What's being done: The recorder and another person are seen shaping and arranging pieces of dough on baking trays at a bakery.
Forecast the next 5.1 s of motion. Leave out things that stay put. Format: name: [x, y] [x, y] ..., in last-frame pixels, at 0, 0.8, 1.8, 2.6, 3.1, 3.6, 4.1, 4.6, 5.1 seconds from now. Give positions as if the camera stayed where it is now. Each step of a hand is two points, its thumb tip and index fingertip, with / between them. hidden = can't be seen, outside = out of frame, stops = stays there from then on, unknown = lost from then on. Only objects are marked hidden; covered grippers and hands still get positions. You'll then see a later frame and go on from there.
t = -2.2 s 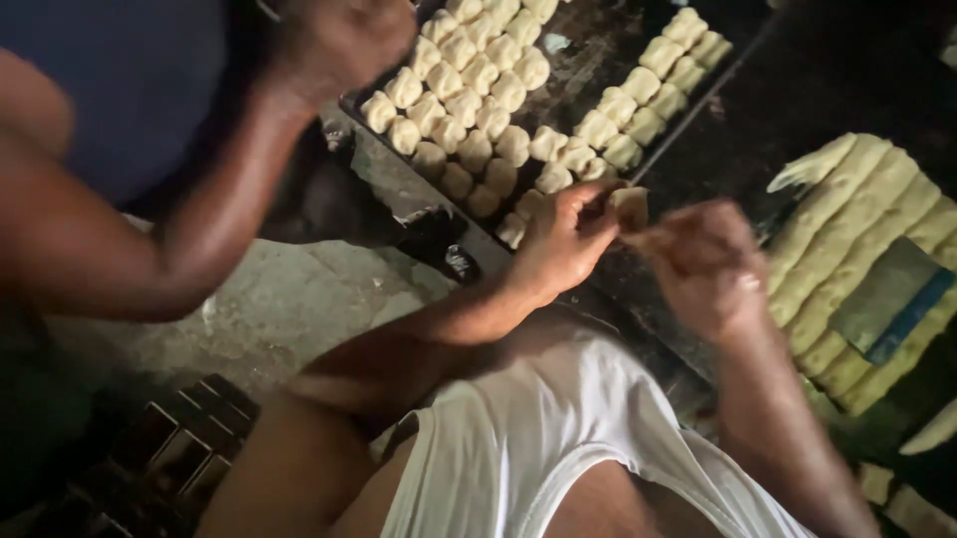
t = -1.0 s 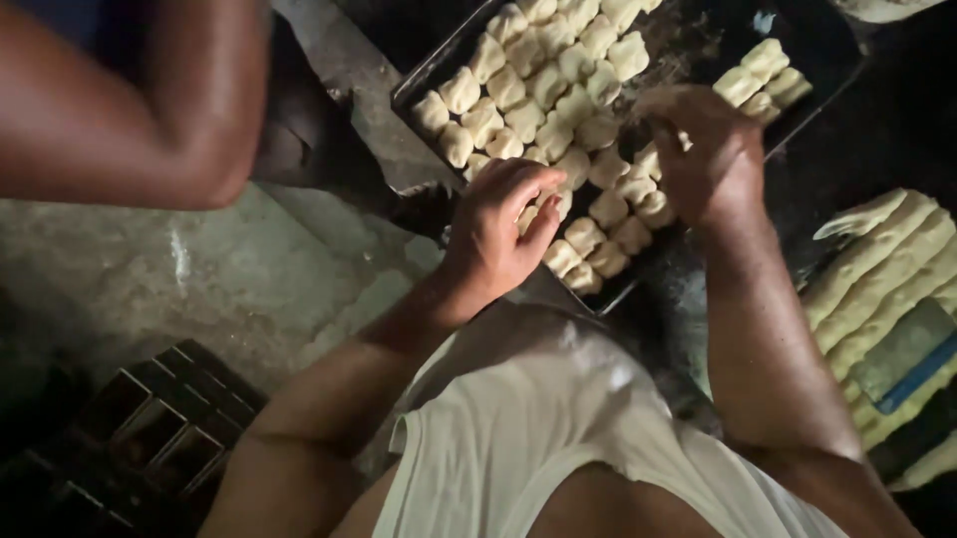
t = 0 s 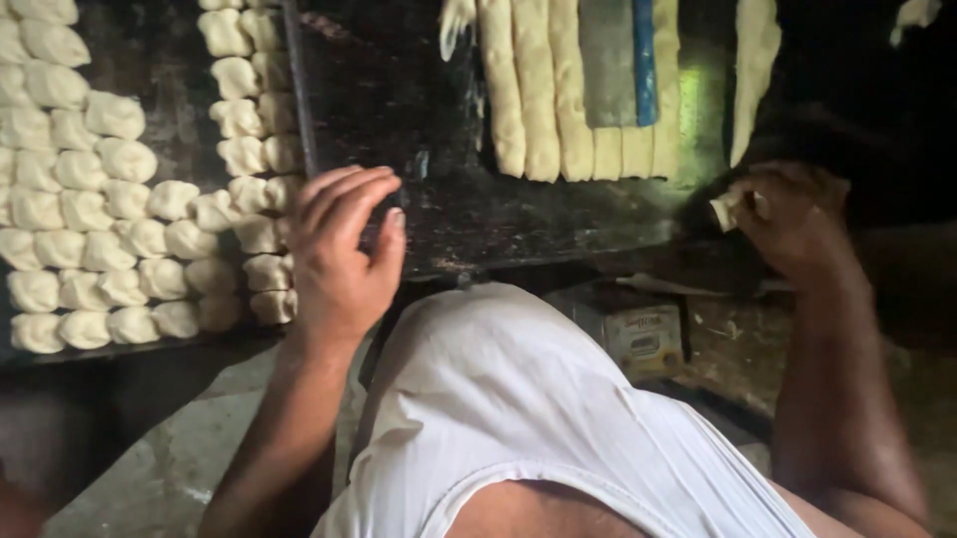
small dough piece: [730, 208] [221, 246] [410, 173] [429, 214] [433, 233] [352, 237] [213, 229] [131, 217] [131, 217]
ragged dough scrap: [456, 22] hidden [439, 220] [319, 213] stops
left hand: [392, 213]/[390, 183] [293, 207]/[298, 183] [439, 153]/[442, 142] [439, 171]/[451, 163] [465, 218]/[439, 185] [407, 211]/[411, 187] [253, 284]/[178, 249] [242, 214]/[241, 219] [274, 231]/[230, 173]
right hand: [745, 204]/[743, 190] [455, 11]/outside [493, 203]/[485, 189] [480, 200]/[470, 183] [481, 176]/[474, 159] [433, 210]/[421, 210] [269, 194]/[283, 169] [281, 163]/[253, 149] [706, 210]/[689, 185]

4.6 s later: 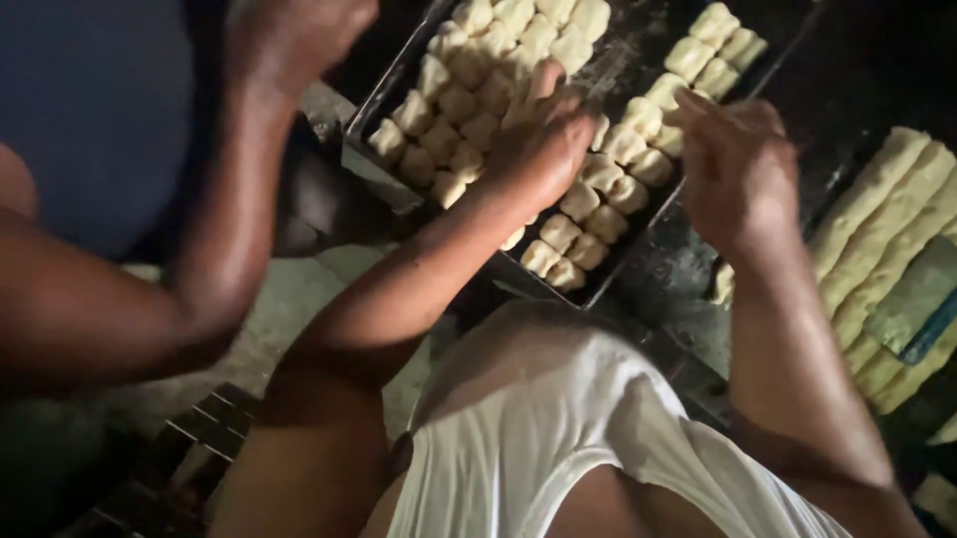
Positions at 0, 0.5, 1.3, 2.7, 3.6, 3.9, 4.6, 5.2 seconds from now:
small dough piece: hidden hidden [822, 322] [755, 259] [647, 251] [561, 56] hidden hidden
small dough piece: outside outside outside outside hidden hidden hidden [879, 498]
left hand: [578, 133]/[574, 136] [642, 175]/[683, 116] [766, 316]/[781, 318] [719, 265]/[726, 246] [503, 180]/[504, 137] [518, 181]/[516, 136] [541, 43]/[552, 39] [752, 250]/[803, 229]
right hand: [690, 136]/[675, 109] [873, 432]/[874, 403] [795, 330]/[806, 315] [731, 294]/[744, 286] [708, 241]/[666, 230] [584, 74]/[603, 43] [798, 315]/[792, 302] [923, 523]/[938, 524]

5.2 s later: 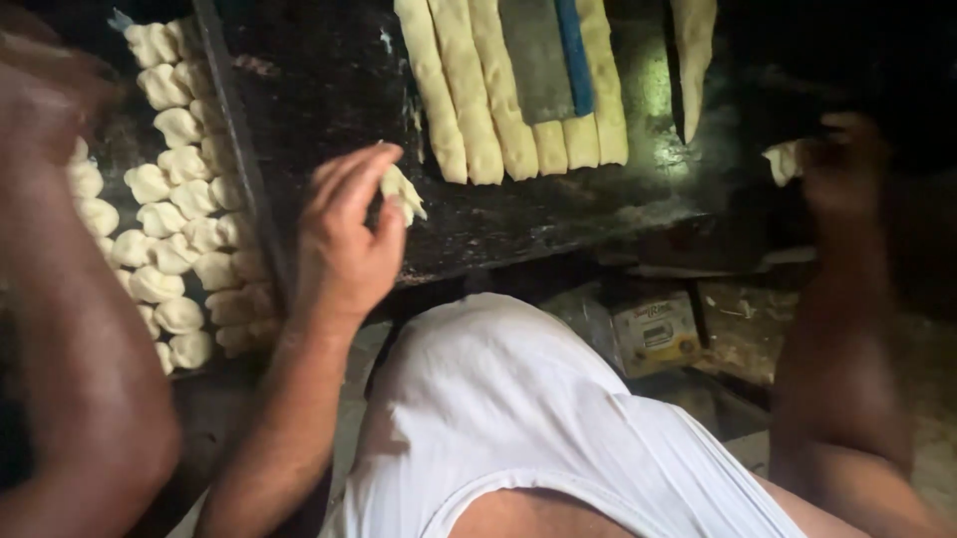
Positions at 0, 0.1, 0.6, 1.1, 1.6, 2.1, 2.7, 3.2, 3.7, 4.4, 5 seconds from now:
small dough piece: [785, 160] [766, 146] [487, 208] [441, 243] [399, 264] [397, 245] [372, 248] [277, 241] hidden hidden [160, 144]
blue-handled dough scraper: [547, 54] [547, 54] [547, 54] [547, 54] [547, 54] [547, 54] [547, 54] [547, 54] [547, 54] [547, 54] [566, 79]
left hand: [389, 191]/[391, 144] [435, 202]/[436, 158] [494, 211]/[513, 199] [468, 248]/[450, 240] [385, 277]/[373, 284] [389, 281]/[358, 246] [392, 252]/[386, 225] [283, 314]/[231, 287] [319, 369]/[300, 353] [332, 362]/[319, 348] [380, 295]/[377, 280]
right hand: [829, 142]/[839, 131] [814, 126]/[814, 120] [519, 232]/[523, 184] [467, 219]/[465, 186] [480, 244]/[496, 228] [415, 218]/[406, 195] [419, 253]/[414, 252] [281, 205]/[286, 199] [213, 151]/[197, 137] [173, 173]/[154, 154] [567, 41]/outside

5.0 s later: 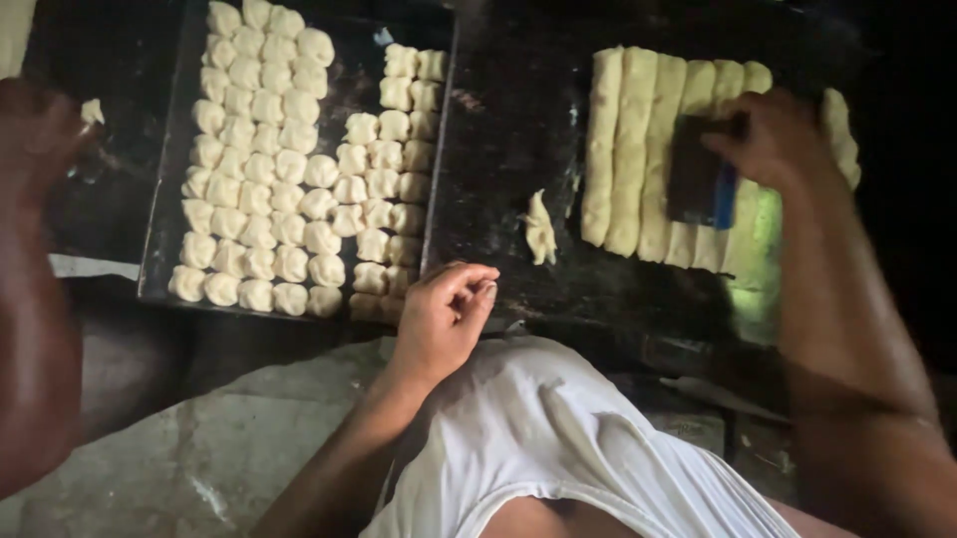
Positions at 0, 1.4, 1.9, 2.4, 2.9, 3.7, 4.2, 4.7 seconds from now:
long dough strip: [743, 202] [833, 306] [845, 295] [835, 290] [824, 287] [774, 278] stops
blue-handled dough scraper: [703, 170] [717, 86] [717, 86] [717, 86] [717, 86] [717, 86] [676, 84] [755, 280]
left hand: [490, 286]/[492, 273] [731, 295]/[723, 292] [741, 286]/[731, 276] [715, 292]/[708, 264] [694, 276]/[684, 253] [600, 247]/[597, 229] [595, 277]/[592, 256] [604, 264]/[604, 251]
right hand: [711, 140]/[739, 106] outside [867, 319]/[867, 303] [798, 313]/[809, 290] [726, 305]/[738, 275] [650, 277]/[651, 263] [677, 86]/[717, 48] [707, 257]/[723, 248]

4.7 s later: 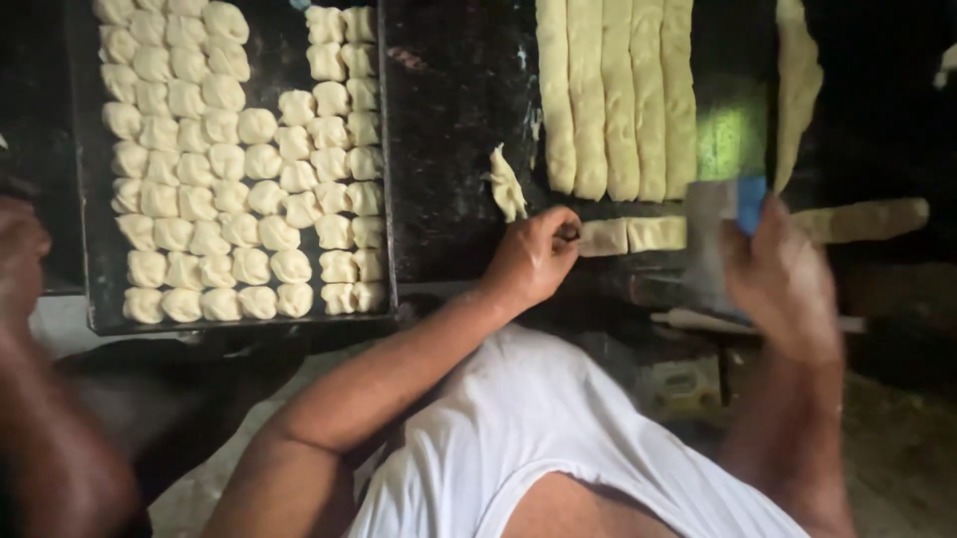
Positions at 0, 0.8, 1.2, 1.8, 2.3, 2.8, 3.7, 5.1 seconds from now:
blue-handled dough scraper: [724, 239] [876, 236] [948, 194] [683, 71] stops
small dough piece: [603, 236] [603, 236] [603, 236] [607, 264] [532, 225] [530, 249] [498, 255] [343, 81]
left hand: [573, 239]/[571, 226] [581, 237]/[577, 221] [590, 237]/[586, 210] [598, 264]/[602, 246] [540, 246]/[545, 226] [514, 237]/[508, 220] [500, 255]/[505, 224] [331, 293]/[314, 276]
right hand: [676, 214]/[691, 202] [896, 220]/[913, 207] [907, 154]/[906, 149] [638, 241]/[621, 212] [559, 225]/[556, 199] [551, 249]/[544, 234] [533, 261]/[522, 253] [375, 77]/[365, 53]

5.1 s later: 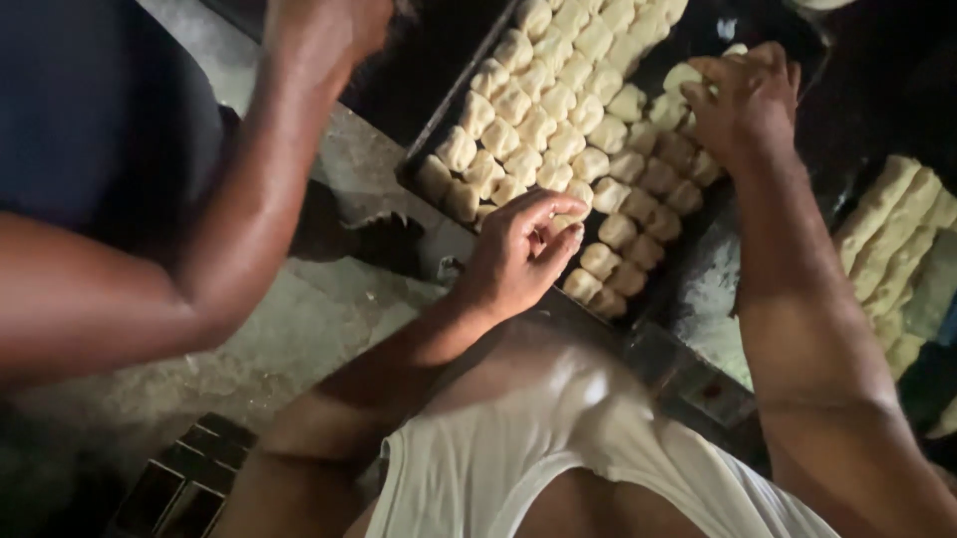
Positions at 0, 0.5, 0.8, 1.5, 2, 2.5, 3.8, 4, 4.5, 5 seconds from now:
small dough piece: [685, 79] [671, 65] [661, 55] stops
small dough piece: [869, 449] [869, 449] [869, 449] [732, 342] [763, 336] [727, 302] hidden hidden hidden hidden
small dough piece: [908, 480] [908, 480] [908, 480] [908, 480] [908, 480] [908, 480] hidden hidden [792, 396] [783, 241]
left hand: [578, 236]/[579, 212] [605, 239]/[606, 224] [653, 255]/[656, 244] [707, 307]/[717, 312] [738, 344]/[719, 331] [711, 311]/[727, 285] [600, 318]/[601, 303] [614, 309]/[619, 295] [710, 359]/[717, 339] [734, 230]/[744, 203]
right hand: [687, 95]/[695, 70] [814, 124]/[810, 120] [833, 350]/[837, 351] [728, 347]/[758, 330] [759, 334]/[748, 306] [703, 342]/[735, 326] [742, 80]/[759, 86] [857, 257]/[859, 259] [774, 399]/[783, 394] [712, 278]/[726, 255]

